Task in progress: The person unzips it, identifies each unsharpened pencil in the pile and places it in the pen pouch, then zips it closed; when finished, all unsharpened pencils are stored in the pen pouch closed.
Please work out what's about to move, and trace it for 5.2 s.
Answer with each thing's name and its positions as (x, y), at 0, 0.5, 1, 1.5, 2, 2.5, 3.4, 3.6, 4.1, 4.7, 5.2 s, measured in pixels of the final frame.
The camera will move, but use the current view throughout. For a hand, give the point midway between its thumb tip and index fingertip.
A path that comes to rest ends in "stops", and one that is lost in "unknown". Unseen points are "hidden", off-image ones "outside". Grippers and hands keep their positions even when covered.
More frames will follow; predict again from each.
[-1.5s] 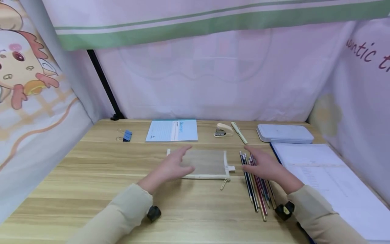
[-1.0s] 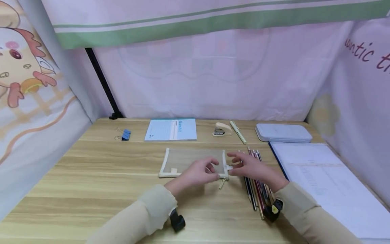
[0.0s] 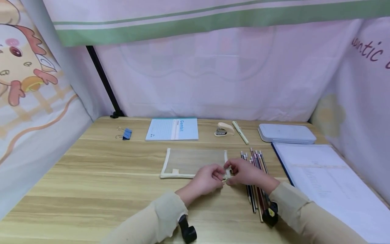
translucent mesh zipper pen pouch: (194, 162) (195, 161) (198, 163) (199, 164) (196, 165) (197, 166) (202, 166) (201, 166) (197, 167) stops
left hand: (220, 180) (216, 179) (199, 176) (170, 174) (148, 177) (170, 154) (197, 173) (196, 172) (190, 165) stops
right hand: (223, 176) (224, 175) (224, 175) (226, 175) (225, 174) (225, 174) (224, 175) (225, 172) (250, 162) (261, 173) (259, 172)

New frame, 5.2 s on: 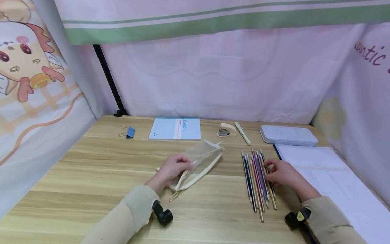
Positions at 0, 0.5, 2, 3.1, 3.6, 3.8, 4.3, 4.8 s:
gold unsharpened pencil: (269, 182) (268, 182) (206, 164) (199, 168) stops
bunch of colored sharpened pencils: (261, 178) (261, 178) (261, 178) (261, 178) (261, 178) (260, 189) (264, 190) (267, 189)
right hand: (261, 173) (259, 173) (206, 160) (242, 162) (249, 172) (248, 174) (251, 175) (249, 170)

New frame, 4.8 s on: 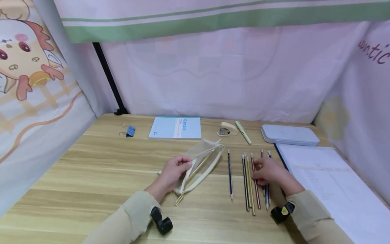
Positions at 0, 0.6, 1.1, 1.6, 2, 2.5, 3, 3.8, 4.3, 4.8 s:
translucent mesh zipper pen pouch: (198, 166) (199, 166) (202, 166) (205, 164) (205, 167) (202, 166) (202, 165) (202, 165) (204, 166) (206, 169)
red unsharpened pencil: (255, 181) (253, 169) (225, 161) (212, 161) (208, 161) (201, 161) (202, 160) (202, 160) (204, 162) (211, 164)
gold unsharpened pencil: (250, 186) (250, 186) (250, 186) (250, 186) (250, 186) (250, 186) (252, 185) (257, 183) (243, 166) (220, 162)
bunch of colored sharpened pencils: (267, 191) (267, 176) stops
left hand: (190, 162) (190, 163) (197, 164) (203, 162) (200, 161) (194, 157) (192, 155) (193, 156) (195, 158) (202, 161)
right hand: (249, 170) (251, 158) (228, 155) (208, 161) (216, 161) (245, 167) (246, 174) (251, 174) (241, 157) (218, 156)

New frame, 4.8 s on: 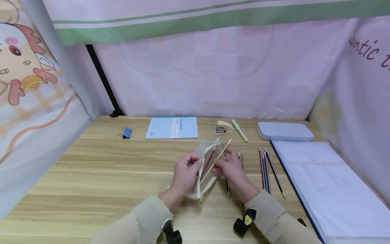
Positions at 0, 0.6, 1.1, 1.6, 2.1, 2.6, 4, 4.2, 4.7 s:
gold unsharpened pencil: (243, 163) (243, 163) (243, 163) (243, 163) (243, 163) (244, 181) (217, 164) (215, 166) hidden
right hand: (216, 155) (206, 164) (200, 167) (234, 157) (241, 165) (240, 167) (214, 164) (212, 166) (214, 163)

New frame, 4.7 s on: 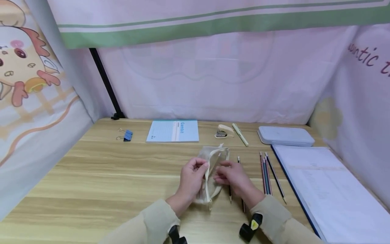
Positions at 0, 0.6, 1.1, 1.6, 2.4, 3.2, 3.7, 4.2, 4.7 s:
translucent mesh zipper pen pouch: (210, 173) (210, 173) (208, 173) (208, 173) (210, 174) (212, 174) (212, 173) (215, 165) (216, 164)
black striped unsharpened pencil: (239, 161) (239, 161) (242, 185) (245, 187) (239, 169) (220, 167) (212, 163) (210, 157) hidden
left hand: (206, 163) (202, 162) (201, 163) (201, 163) (203, 165) (207, 164) (205, 160) (204, 154) (206, 154)
right hand: (215, 166) (238, 165) (236, 173) (240, 174) (240, 160) (212, 173) (219, 165) (212, 185) (210, 189)

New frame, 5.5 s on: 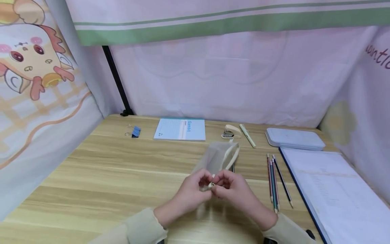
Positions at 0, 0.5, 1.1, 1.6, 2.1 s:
translucent mesh zipper pen pouch: (218, 163) (219, 162) (217, 167) (208, 166) (201, 163)
red unsharpened pencil: hidden hidden (211, 165) (202, 164) (198, 158)
left hand: (210, 187) (210, 190) (191, 185) (174, 178) (165, 166)
right hand: (209, 186) (215, 186) (234, 170) (244, 169) (234, 174)

